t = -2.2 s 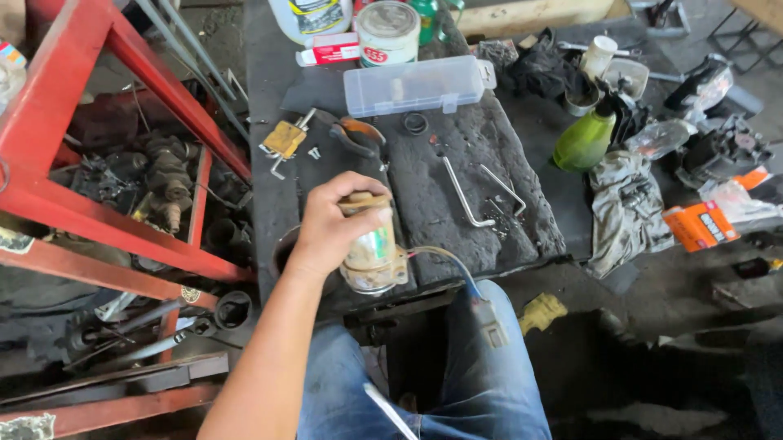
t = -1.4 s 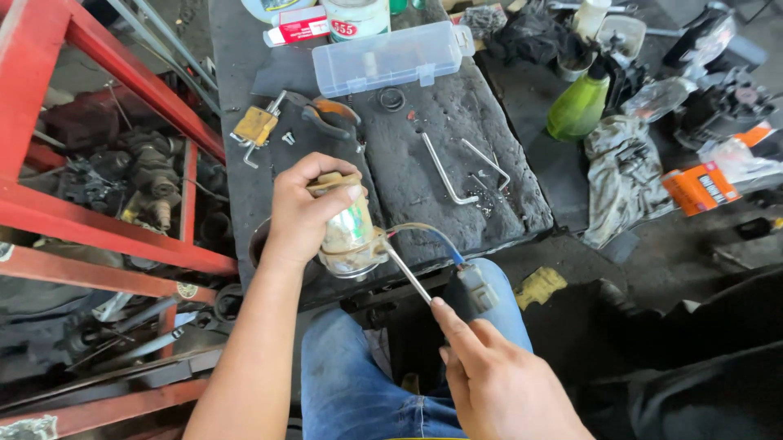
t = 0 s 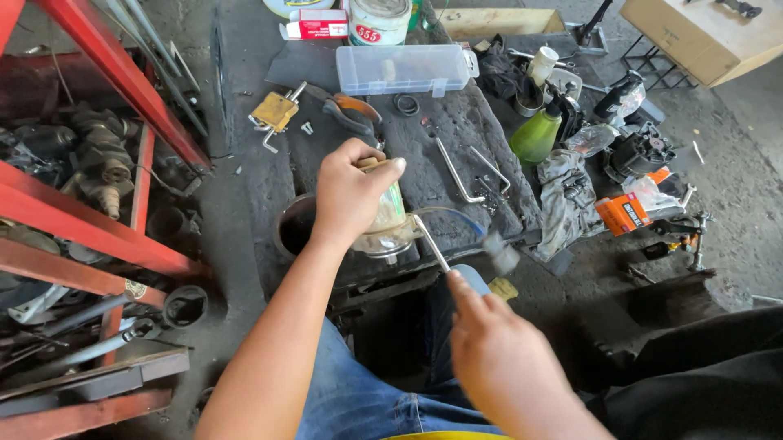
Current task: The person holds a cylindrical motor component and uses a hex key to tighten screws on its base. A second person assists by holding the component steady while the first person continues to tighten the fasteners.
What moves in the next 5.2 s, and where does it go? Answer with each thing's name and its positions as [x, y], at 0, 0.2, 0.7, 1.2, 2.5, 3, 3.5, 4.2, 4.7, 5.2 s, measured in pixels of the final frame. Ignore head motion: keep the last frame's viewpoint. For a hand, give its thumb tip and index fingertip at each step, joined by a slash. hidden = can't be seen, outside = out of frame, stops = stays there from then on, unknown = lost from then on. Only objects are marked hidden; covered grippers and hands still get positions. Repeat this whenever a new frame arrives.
cylindrical metal motor with cable: [383, 210] [382, 210] [382, 213] [381, 209] [398, 212] [441, 190] [439, 202] [429, 190] [443, 219] [403, 240]
green-handled screwdriver: [447, 269] [448, 271] [455, 261] [446, 261] [443, 235] [510, 183] [425, 127] [474, 188] [466, 202] [436, 217]
left hand: [399, 163]/[385, 172] [399, 164]/[384, 172] [401, 168]/[387, 169] [399, 162]/[386, 170] [420, 163]/[403, 156] [462, 212]/[432, 107] [479, 225]/[420, 160] [487, 187]/[396, 149] [490, 229]/[416, 176] [436, 237]/[425, 195]
right hand: [458, 324]/[453, 273] [459, 323]/[453, 271] [482, 307]/[463, 261] [464, 321]/[455, 268] [393, 271]/[432, 257] [466, 242]/[481, 213] [459, 235]/[429, 245] [465, 200]/[445, 187] [462, 253]/[425, 217] [435, 265]/[404, 235]

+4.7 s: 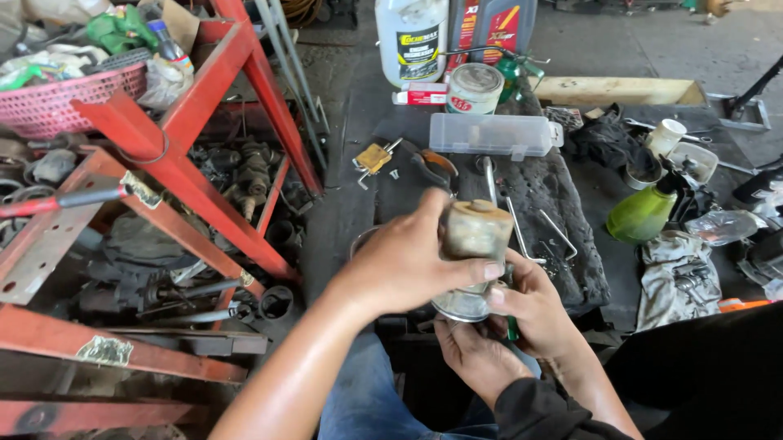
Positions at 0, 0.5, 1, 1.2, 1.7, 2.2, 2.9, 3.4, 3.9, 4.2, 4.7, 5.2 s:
cylindrical metal motor with cable: [472, 259] [440, 271] [478, 264] [479, 260] [474, 262] [469, 253] stops
green-handled screwdriver: [502, 251] [475, 259] [574, 288] [585, 302] [582, 309] [564, 296] [551, 294] [556, 296] [553, 303] [550, 306] [556, 311] [572, 305]
left hand: [497, 269]/[454, 219] [460, 270]/[465, 238] [499, 264]/[495, 236] [497, 258]/[483, 231] [487, 256]/[466, 221] [486, 250]/[466, 216] [482, 242]/[462, 216] [483, 245]/[460, 216] [491, 231]/[467, 219] stops
right hand: [486, 292]/[466, 258] [463, 298]/[447, 271] [571, 306]/[559, 282] [598, 333]/[580, 293] [602, 334]/[575, 308] [582, 324]/[560, 294] [570, 333]/[548, 290] [584, 328]/[554, 291] [574, 345]/[554, 301] [571, 345]/[552, 299] [578, 351]/[562, 305] [595, 341]/[570, 299]

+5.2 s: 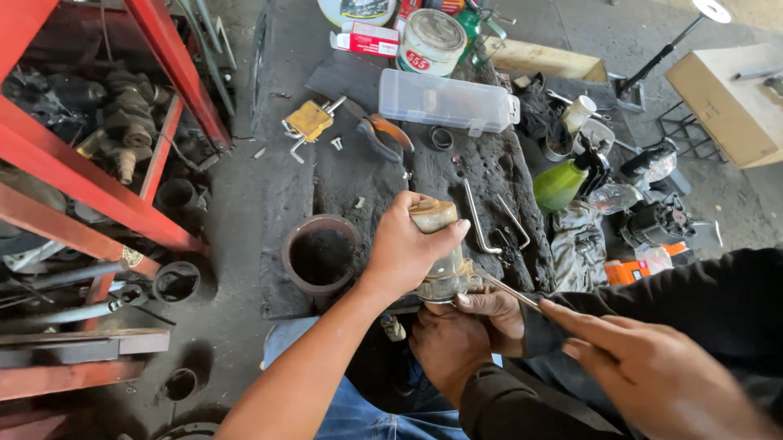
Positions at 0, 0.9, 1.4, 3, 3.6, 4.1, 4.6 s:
green-handled screwdriver: [541, 309] [527, 287] [527, 293] [525, 296] [515, 302] [542, 289] [507, 305]
left hand: [463, 226]/[435, 212] [456, 222]/[429, 210] [452, 219]/[428, 209] [447, 217]/[422, 210] [443, 206]/[422, 207] [455, 221]/[430, 210] [452, 214]/[431, 207]
right hand: [565, 349]/[538, 302] [550, 303]/[525, 286] [550, 314]/[524, 290] [469, 301]/[444, 286] [466, 291]/[448, 300] [468, 306]/[443, 307] [474, 278]/[440, 284]

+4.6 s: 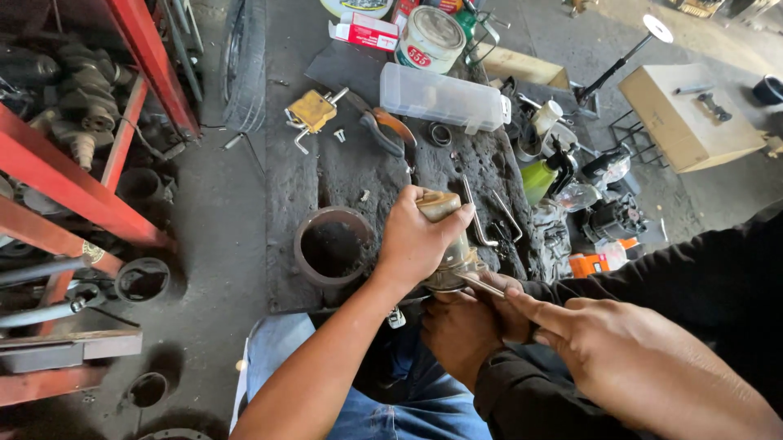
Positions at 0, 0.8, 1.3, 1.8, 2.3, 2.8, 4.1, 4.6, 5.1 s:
cylindrical metal motor with cable: [447, 242] [445, 245] [443, 243] [445, 246] [450, 246] [453, 249] [435, 232] [428, 238] [426, 240]
green-handled screwdriver: [508, 297] [506, 296] [556, 300] [517, 253] [574, 323] [573, 317] [569, 285] [555, 260] [556, 268]
left hand: [470, 210]/[445, 203] [468, 212]/[439, 204] [464, 213]/[434, 204] [466, 211]/[437, 206] [470, 211]/[442, 206] [474, 212]/[446, 208] [453, 203]/[426, 195] [450, 210]/[417, 203] [452, 217]/[411, 200]
right hand: [476, 272]/[443, 278] [476, 254]/[450, 253] [469, 323]/[469, 303] [517, 290]/[518, 273] [595, 356]/[573, 313] [595, 346]/[569, 304] [555, 305]/[552, 298] [461, 266]/[435, 268] [502, 258]/[468, 260]

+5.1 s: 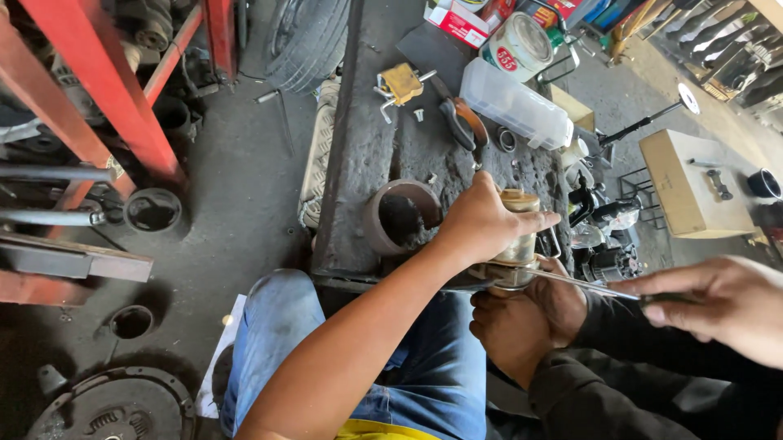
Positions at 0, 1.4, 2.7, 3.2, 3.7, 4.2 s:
green-handled screwdriver: [618, 293] [613, 297] [609, 292] [606, 290] [609, 289] [599, 289]
left hand: [559, 221]/[499, 197] [564, 231]/[505, 196] [552, 212]/[504, 203] [552, 219]/[514, 213] [541, 216]/[498, 206] [539, 204]/[499, 205]
right hand: [563, 273]/[527, 268] [643, 320]/[609, 292] [639, 318]/[613, 287] [645, 344]/[637, 328] [658, 342]/[628, 311] [651, 338]/[648, 334]

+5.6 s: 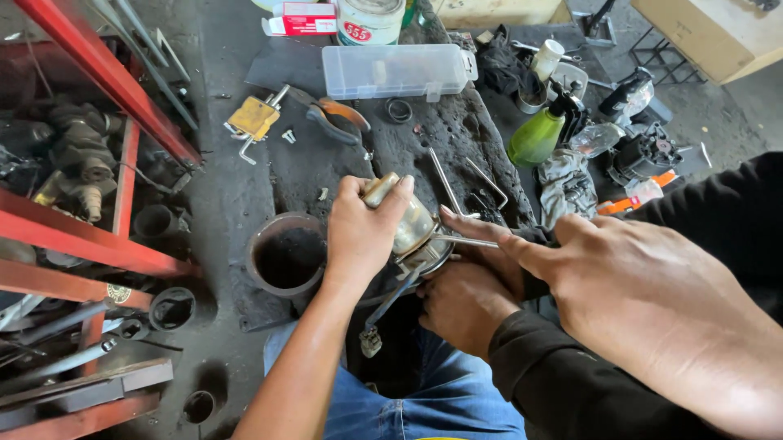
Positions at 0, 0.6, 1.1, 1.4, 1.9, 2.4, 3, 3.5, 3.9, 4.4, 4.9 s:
green-handled screwdriver: [499, 246] [495, 246] [497, 247] [503, 253] [509, 237] [515, 230] [517, 211] [505, 200] [502, 191] [504, 199] [499, 187]
right hand: [455, 237]/[439, 240] [454, 239]/[449, 244] [543, 297]/[499, 240] [557, 303]/[513, 242] [562, 282]/[516, 252] [543, 260]/[516, 247] [485, 239]/[518, 234] [500, 221]/[514, 219] [536, 200]/[516, 208] [534, 207]/[525, 216] [549, 177]/[503, 195]

